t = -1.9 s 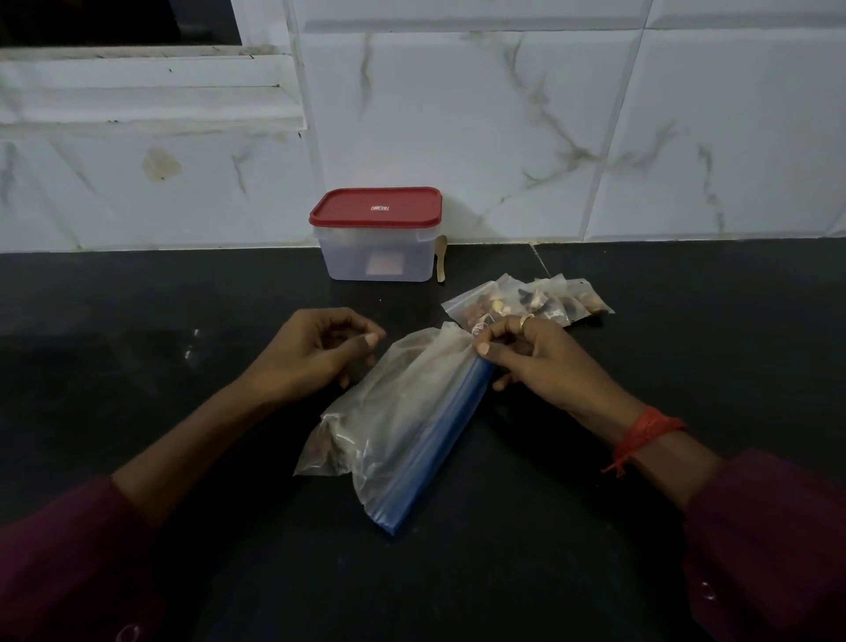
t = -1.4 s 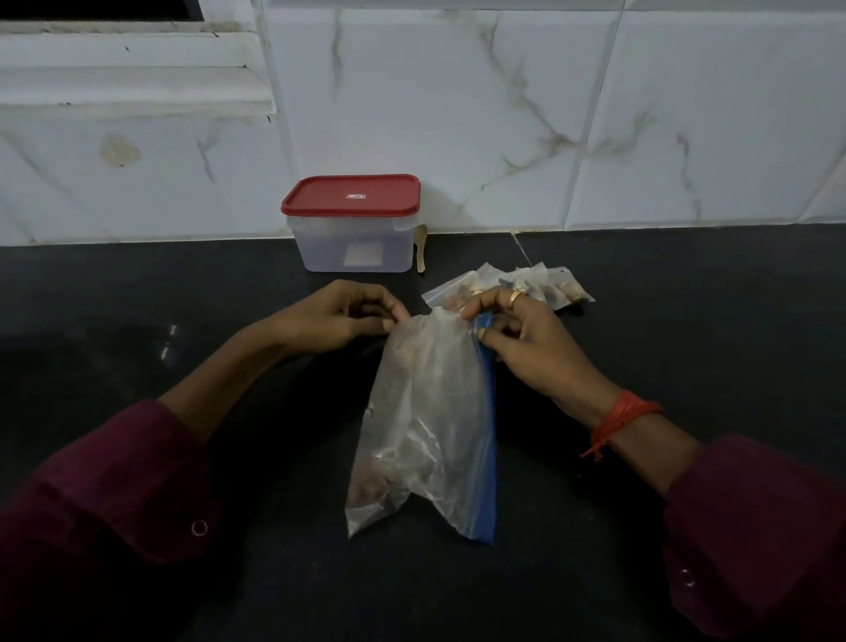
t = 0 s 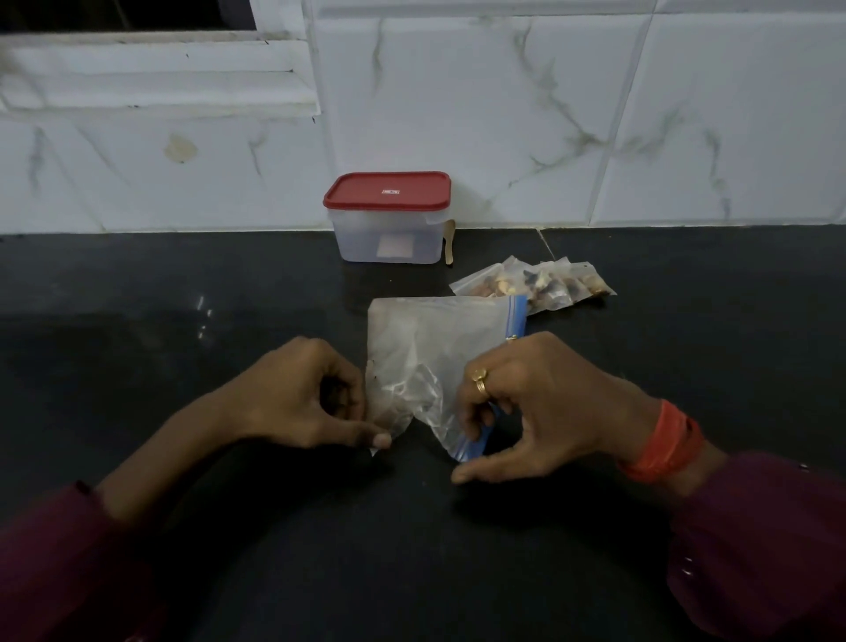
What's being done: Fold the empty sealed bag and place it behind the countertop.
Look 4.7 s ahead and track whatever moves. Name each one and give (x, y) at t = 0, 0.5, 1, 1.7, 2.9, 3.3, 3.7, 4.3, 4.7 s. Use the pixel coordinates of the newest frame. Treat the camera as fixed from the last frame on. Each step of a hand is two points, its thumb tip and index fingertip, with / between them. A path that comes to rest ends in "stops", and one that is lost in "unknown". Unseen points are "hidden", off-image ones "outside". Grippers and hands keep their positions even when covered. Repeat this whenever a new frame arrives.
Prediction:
large clear zip bag with blue seal: (436, 364) (429, 343) (390, 365) (398, 362) (397, 346) stops
left hand: (389, 443)/(353, 435) (356, 395)/(336, 378) (281, 378)/(299, 344) (360, 354)/(348, 333) (356, 390)/(358, 390) (337, 372)/(345, 359) (330, 389)/(343, 383) (324, 372)/(334, 363) (323, 395)/(332, 379)
right hand: (451, 468)/(468, 432) (453, 435)/(459, 430) (453, 362)/(439, 348) (436, 397)/(465, 378) (445, 401)/(430, 371) (461, 356)/(455, 344) (469, 382)/(454, 378) (478, 361)/(466, 354) (484, 382)/(467, 364)

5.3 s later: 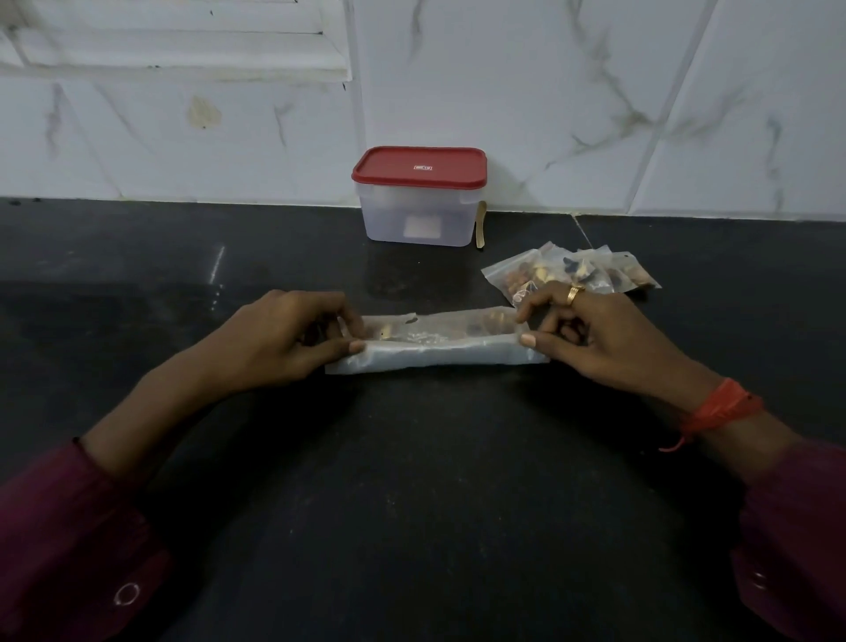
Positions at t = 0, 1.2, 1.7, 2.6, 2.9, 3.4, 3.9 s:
large clear zip bag with blue seal: (439, 344) (469, 317) (599, 168) (573, 193) (569, 195) (575, 188) (575, 188)
clear plastic box: (420, 214) (420, 214) (420, 214) (420, 214) (420, 214) (435, 200) (410, 242)
red plastic lid: (420, 167) (420, 167) (420, 167) (420, 167) (420, 167) (425, 168) (408, 196)
left hand: (357, 345)/(361, 337) (375, 318)/(381, 307) (521, 178)/(520, 170) (502, 211)/(507, 208) (513, 174)/(508, 173) (392, 157)/(357, 138) (365, 204)/(334, 203)
right hand: (524, 339)/(520, 324) (537, 333)/(535, 316) (653, 180)/(654, 175) (592, 205)/(589, 210) (599, 194)/(590, 198) (510, 189)/(501, 182) (480, 222)/(474, 206)

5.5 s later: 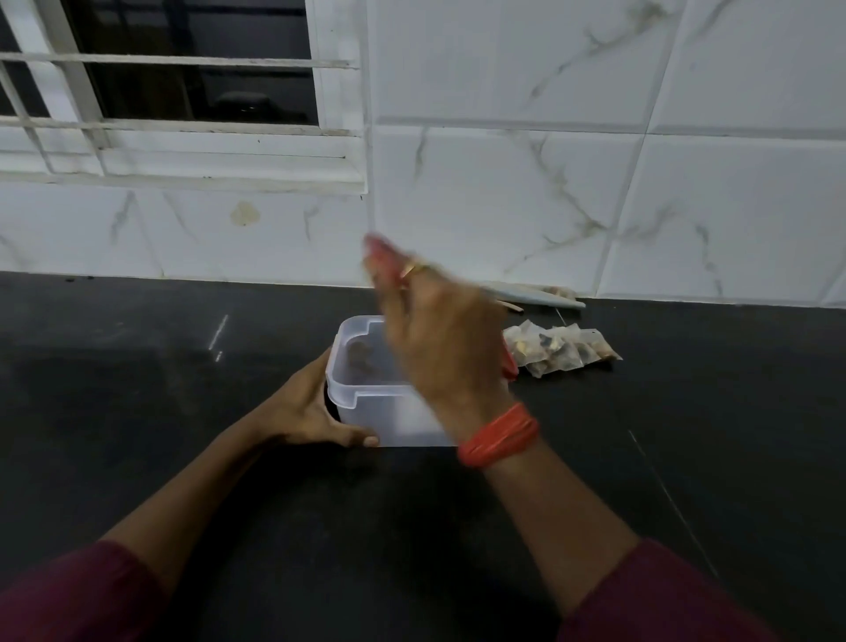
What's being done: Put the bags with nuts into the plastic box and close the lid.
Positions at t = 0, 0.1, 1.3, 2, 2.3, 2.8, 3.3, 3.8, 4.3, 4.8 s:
clear plastic box: (390, 390) (416, 389) (426, 423) stops
red plastic lid: (386, 258) (471, 241) (596, 448) stops
small bag of nuts: (525, 344) (525, 344) (525, 344) (507, 349) (497, 332) (431, 316) (393, 405) stops
small bag of nuts: (555, 351) (555, 351) (555, 351) (553, 358) (543, 340) (507, 299) (457, 400) (477, 374) stops
small bag of nuts: (576, 345) (576, 345) (576, 345) (576, 345) (576, 345) (576, 345) (576, 345) (576, 345) (548, 352) (541, 339)
left hand: (377, 442)/(374, 356) (368, 443)/(372, 356) (378, 350)/(392, 331) (480, 344)/(491, 333) (470, 317)/(484, 318) (401, 277)/(414, 271) (386, 369)/(394, 370) (459, 327)/(440, 318) (536, 328)/(537, 327) (531, 315)/(534, 311)
right hand: (376, 263)/(385, 277) (500, 176)/(485, 211) (622, 350)/(646, 370) (521, 331)/(512, 317) (525, 303)/(511, 300) (515, 243)/(485, 249) (464, 365)/(457, 357) (522, 283)/(519, 283) (568, 330)/(562, 326) (570, 321)/(567, 317)

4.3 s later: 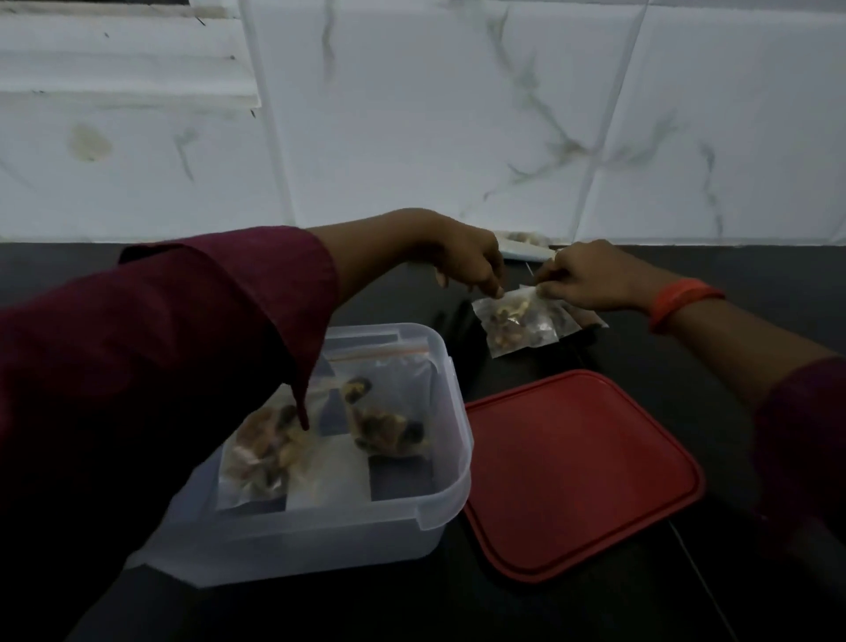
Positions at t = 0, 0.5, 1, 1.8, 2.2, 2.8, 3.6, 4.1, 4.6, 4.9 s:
clear plastic box: (324, 470) (324, 470) (324, 470) (324, 470) (324, 470) (324, 470) (306, 468) (310, 459) (312, 463) (338, 470)
red plastic lid: (579, 473) (579, 473) (579, 473) (579, 473) (579, 473) (579, 473) (579, 473) (575, 445) (543, 366) (624, 181)
small bag of nuts: (513, 322) (503, 307) (315, 240) (234, 442) stops
small bag of nuts: (555, 315) (550, 313) (462, 202) (363, 443) stops
small bag of nuts: (586, 318) (586, 318) (586, 318) (586, 318) (586, 318) (552, 288) (241, 494) stops
left hand: (498, 290)/(500, 288) (489, 273)/(495, 267) (309, 165)/(307, 171) (296, 349)/(267, 336) (468, 288)/(442, 284) (405, 260)/(382, 269) (201, 322)/(267, 363) (204, 346)/(260, 361) (211, 347)/(253, 367) (220, 330)/(288, 360)
right hand: (540, 290)/(533, 284) (542, 279)/(539, 273) (481, 114)/(473, 124) (407, 286)/(400, 280) (574, 274)/(564, 270) (545, 265)/(541, 253) (302, 374)/(282, 349) (485, 593)/(492, 445) (597, 397)/(614, 394) outside

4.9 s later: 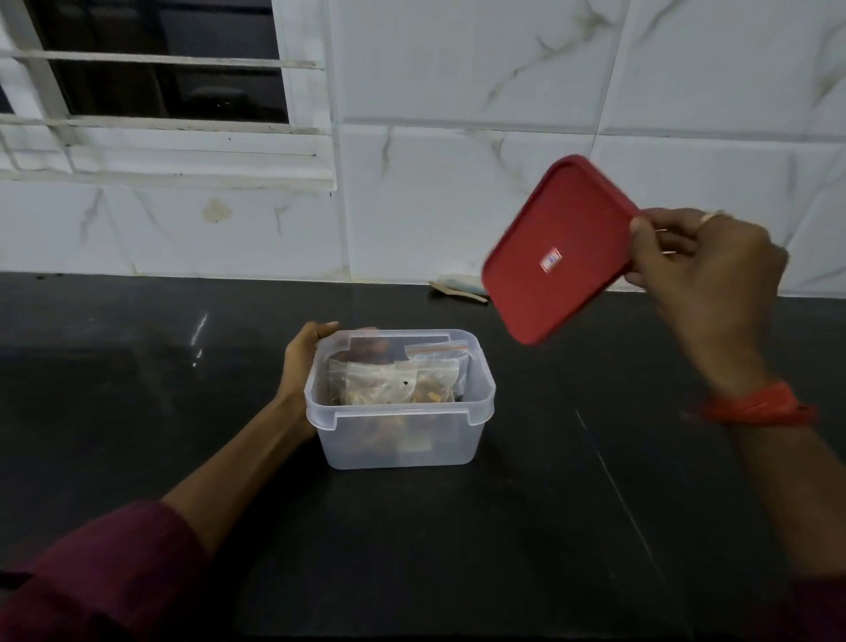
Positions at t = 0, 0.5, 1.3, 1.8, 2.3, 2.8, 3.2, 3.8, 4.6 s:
clear plastic box: (400, 402) (414, 428) (415, 431) (416, 432) (414, 437) (416, 435) (417, 433) (388, 302) (386, 285)
red plastic lid: (558, 252) (434, 338) (417, 366) (416, 367) (416, 368) (416, 369) (416, 369) (389, 267) (387, 252)
left hand: (335, 326)/(371, 344) (356, 299)/(377, 300) (379, 320)/(391, 326) (376, 310)/(389, 321) (398, 338)/(391, 314) (404, 339)/(415, 319) (363, 411)/(339, 371) (357, 279)/(346, 270) (355, 260)/(345, 254)
right hand: (637, 219)/(635, 214) (532, 334)/(520, 338) (462, 322)/(454, 305) (446, 318)/(448, 324) (429, 328)/(436, 309) (434, 327)/(428, 307) (476, 392)/(484, 370) (437, 294)/(431, 272) (478, 302)/(479, 297)

